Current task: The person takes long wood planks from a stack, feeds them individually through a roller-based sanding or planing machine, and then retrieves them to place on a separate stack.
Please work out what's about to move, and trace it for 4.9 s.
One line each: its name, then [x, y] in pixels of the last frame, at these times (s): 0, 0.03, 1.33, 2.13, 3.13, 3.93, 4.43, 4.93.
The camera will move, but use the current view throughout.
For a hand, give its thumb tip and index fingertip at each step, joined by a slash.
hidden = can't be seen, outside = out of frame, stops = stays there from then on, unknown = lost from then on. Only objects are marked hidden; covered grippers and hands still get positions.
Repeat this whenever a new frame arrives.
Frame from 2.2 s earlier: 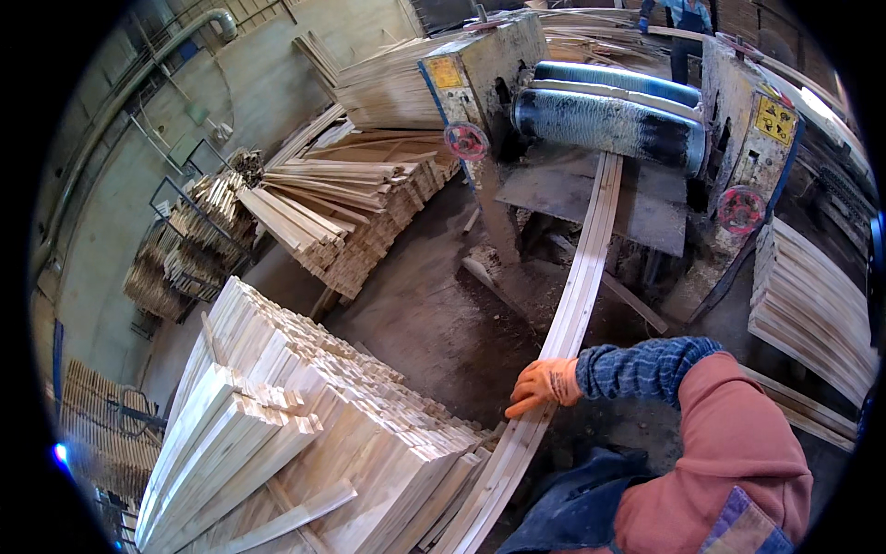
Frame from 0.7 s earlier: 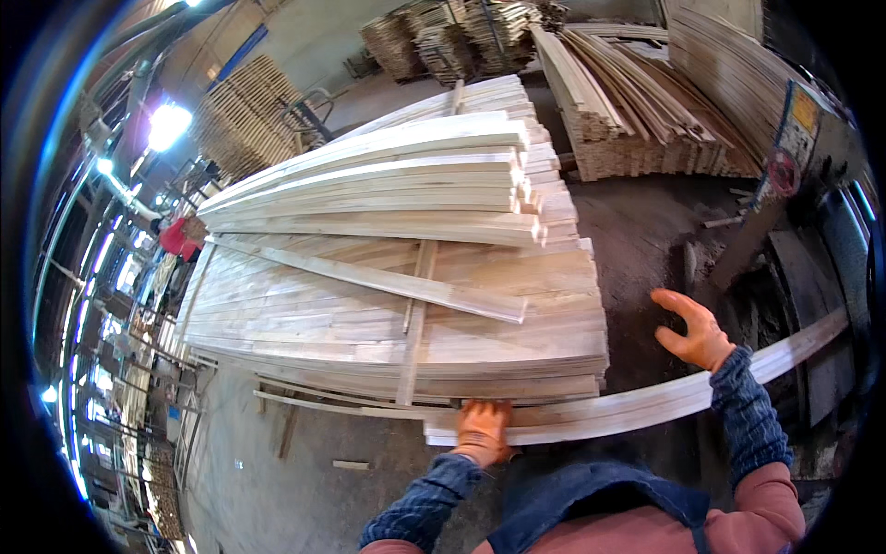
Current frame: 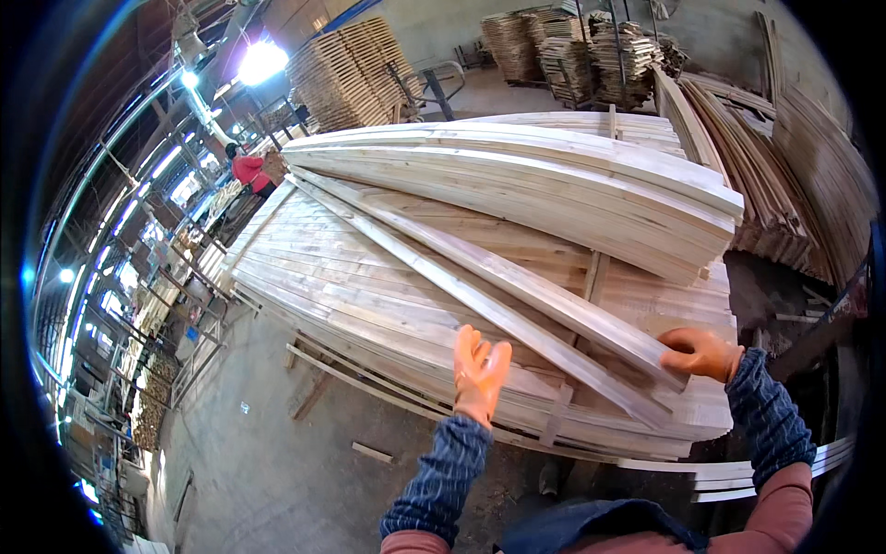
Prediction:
bundle of long pale wood planks: [464, 266] [459, 265] [429, 243] [625, 357] [782, 477] [692, 485] [707, 492] [742, 482]
left hand: [512, 352]/[480, 330] [501, 339]/[471, 324] [492, 291]/[463, 283] [441, 298]/[460, 256] [611, 478]/[604, 478] [566, 488]/[577, 443] [651, 508]/[666, 456] [559, 488]/[570, 441]
right hand: [660, 359]/[663, 342] [653, 361]/[655, 340] [495, 303]/[496, 264] [802, 484]/[820, 433] [776, 487]/[793, 433] [760, 489]/[780, 444] [692, 507]/[697, 460] [749, 485]/[758, 449]

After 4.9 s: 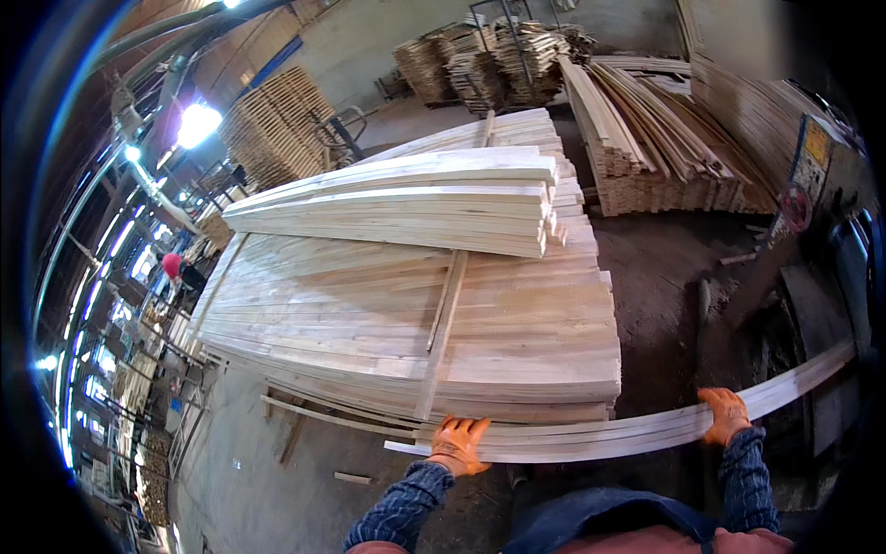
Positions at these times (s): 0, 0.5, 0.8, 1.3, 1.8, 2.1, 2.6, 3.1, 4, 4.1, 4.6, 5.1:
bundle of long pale wood planks: [651, 432] [719, 404] [659, 382] [659, 382] [659, 382] hidden hidden hidden hidden hidden hidden hidden
bundle of long pale wood planks: [395, 212] [395, 212] [380, 209] [360, 207] [335, 225] [332, 228] [319, 266] [325, 312] [365, 310] [364, 313] [366, 318] [383, 321]
bundle of long pale wood planks: hidden [393, 229] [382, 233] [375, 233] [347, 244] [345, 248] [364, 244] stops
left hand: [487, 463]/[487, 418] [581, 456]/[586, 413] [466, 425]/[459, 391] [394, 319]/[384, 292] [392, 202]/[358, 225] [373, 213]/[358, 235] [338, 253]/[353, 254] [443, 352]/[466, 348] [371, 338]/[336, 316] [356, 325]/[356, 321] [359, 325]/[363, 338] [367, 307]/[346, 319]
right hand: [703, 434]/[704, 396] [581, 250]/[577, 249] [567, 228]/[556, 242] [580, 236]/[567, 259] [527, 274]/[551, 205] [537, 265]/[547, 199] [520, 364]/[504, 291] [379, 348]/[389, 315] [512, 348]/[520, 329] [497, 346]/[501, 331] [503, 337]/[509, 319] [451, 369]/[465, 315]

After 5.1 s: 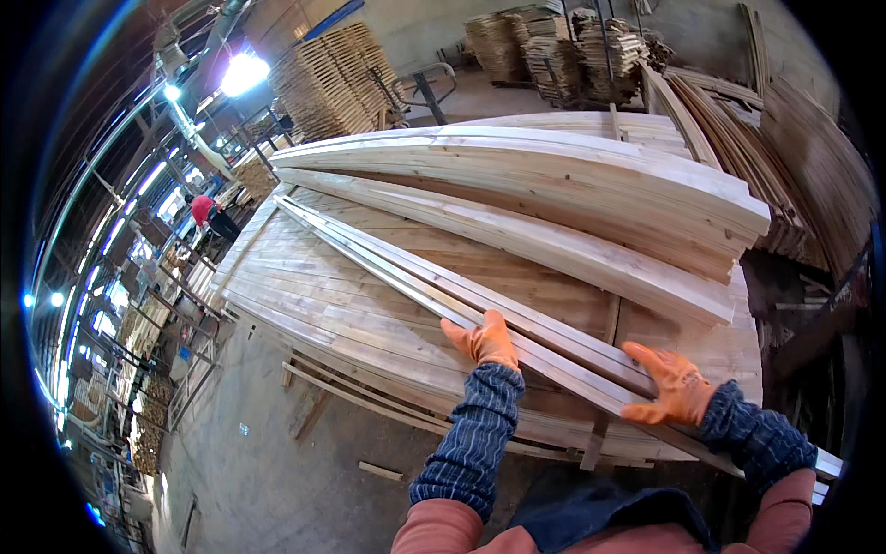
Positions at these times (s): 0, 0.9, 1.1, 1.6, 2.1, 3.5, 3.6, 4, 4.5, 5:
bundle of long pale wood planks: [526, 339] [566, 332] [585, 333] [665, 337] [806, 419] [786, 487] [779, 490] [766, 488] [790, 476] [828, 461]
left hand: [487, 311]/[448, 319] [471, 336]/[461, 271] [475, 332]/[471, 270] [454, 319]/[474, 260] [443, 342]/[457, 307] [652, 520]/[654, 469] [615, 523]/[617, 471] [651, 513]/[660, 465] [593, 496]/[603, 447] [685, 487]/[693, 451]
right hand: [627, 415]/[631, 347] [776, 466]/[781, 414] [772, 466]/[781, 409] [739, 462]/[747, 403] [750, 459]/[751, 399] [767, 489]/[766, 454] [776, 484]/[779, 447] [757, 493]/[765, 448] [782, 445]/[791, 420] [696, 327]/[708, 273]

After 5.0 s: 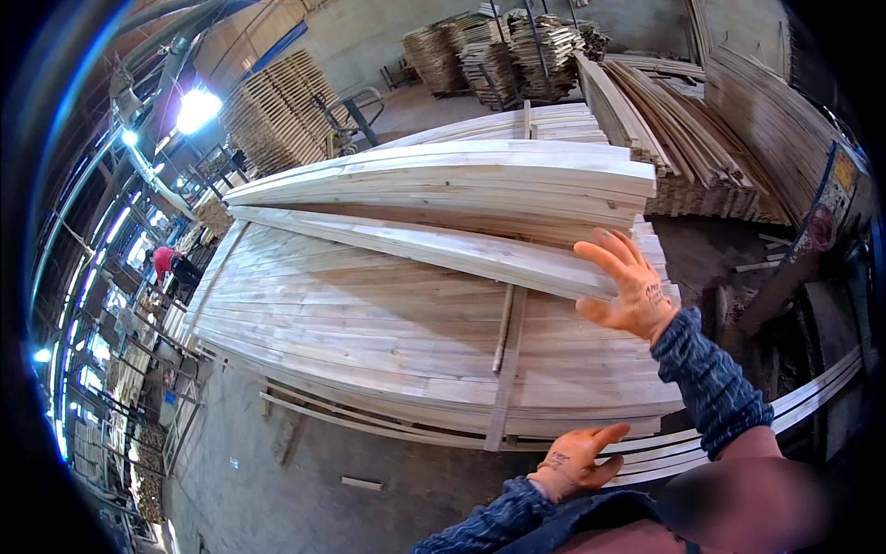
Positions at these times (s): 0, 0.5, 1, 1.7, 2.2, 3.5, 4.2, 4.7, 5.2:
bundle of long pale wood planks: [768, 422] [712, 394] [712, 394] hidden hidden hidden hidden hidden hidden
bundle of long pale wood planks: [422, 245] [403, 240] [394, 257] [371, 317] [394, 332] [745, 441] [738, 439] [725, 451] [729, 454]
left hand: [618, 461]/[623, 423] [510, 441]/[519, 413] [436, 288]/[454, 284] [502, 400]/[519, 391] [409, 359]/[405, 306] [468, 471]/[476, 442] [538, 475]/[531, 442] [537, 486]/[531, 455] [506, 496]/[510, 450]
right hand: [588, 300]/[588, 245] [605, 295]/[600, 225] [596, 344]/[586, 280] [373, 348]/[374, 315] [621, 453]/[615, 390] [769, 448]/[774, 395] [724, 451]/[718, 420] [710, 466]/[710, 426] [738, 456]/[735, 417]

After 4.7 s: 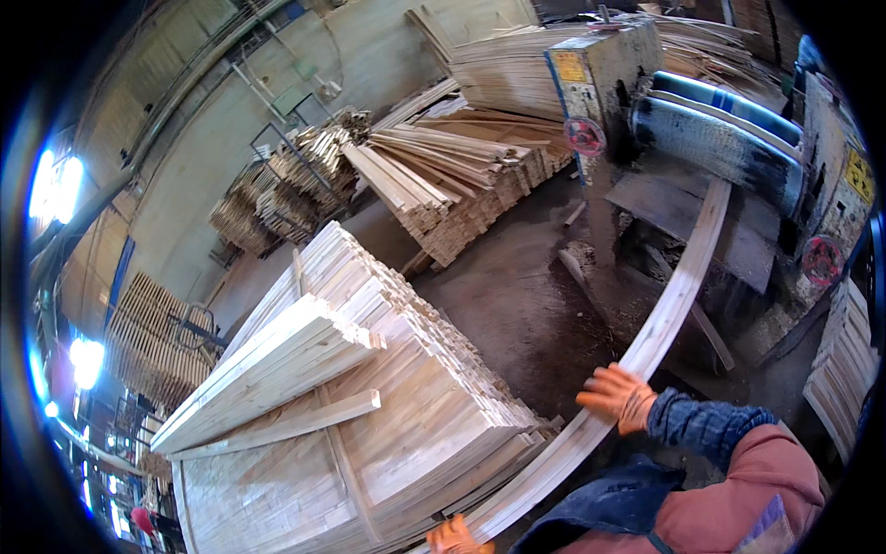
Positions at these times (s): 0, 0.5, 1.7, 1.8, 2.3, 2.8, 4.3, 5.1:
bundle of long pale wood planks: [602, 413] [591, 423] [530, 406] [530, 406] [530, 406] hidden hidden hidden
bundle of long pale wood planks: hidden [260, 362] [241, 369] [243, 380] [236, 426] [272, 483] [505, 425] [625, 362]
left hand: [485, 532]/[458, 516] outside/[431, 524] [429, 517]/[411, 497] [392, 525]/[373, 506] [235, 436]/[260, 421] [335, 473]/[355, 454] [324, 517]/[315, 493] [523, 476]/[512, 451]
right hand: [617, 421]/[580, 399] [643, 389]/[604, 369] [354, 332]/[353, 292] [356, 328]/[352, 299] [361, 407]/[342, 378] [295, 473]/[301, 451] [679, 337]/[650, 284] [595, 429]/[549, 412]

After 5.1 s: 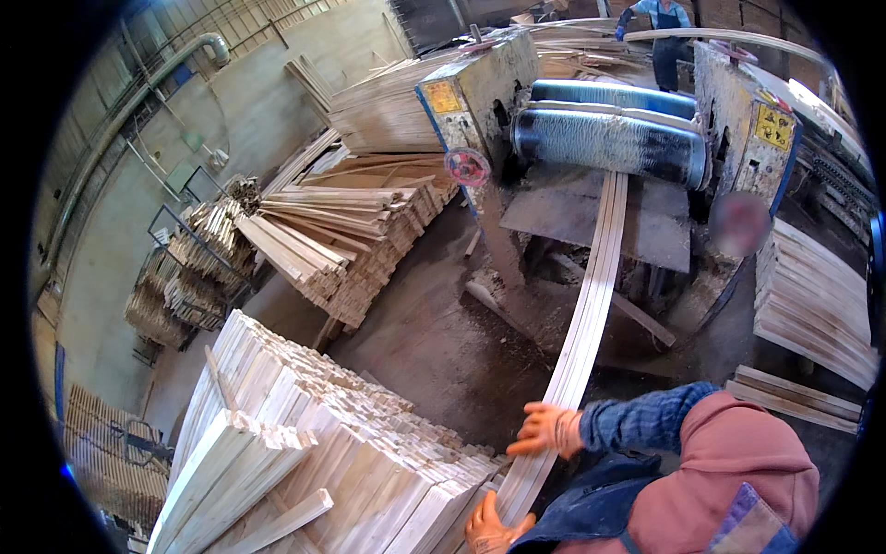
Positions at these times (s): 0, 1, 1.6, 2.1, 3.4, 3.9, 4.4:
bundle of long pale wood planks: [570, 381] [538, 448] [536, 449] [503, 448] hidden hidden hidden
bundle of long pale wood planks: [187, 478] [187, 478] [187, 478] [197, 480] outside outside [421, 513]
left hand: [509, 513]/[488, 494] [514, 546]/[465, 522] [508, 549]/[469, 528] outside outside outside outside
right hand: [562, 448]/[510, 450] [578, 433]/[525, 425] [455, 428]/[420, 392] [266, 421]/[242, 371] outside [476, 514]/[410, 495] [573, 384]/[513, 374]

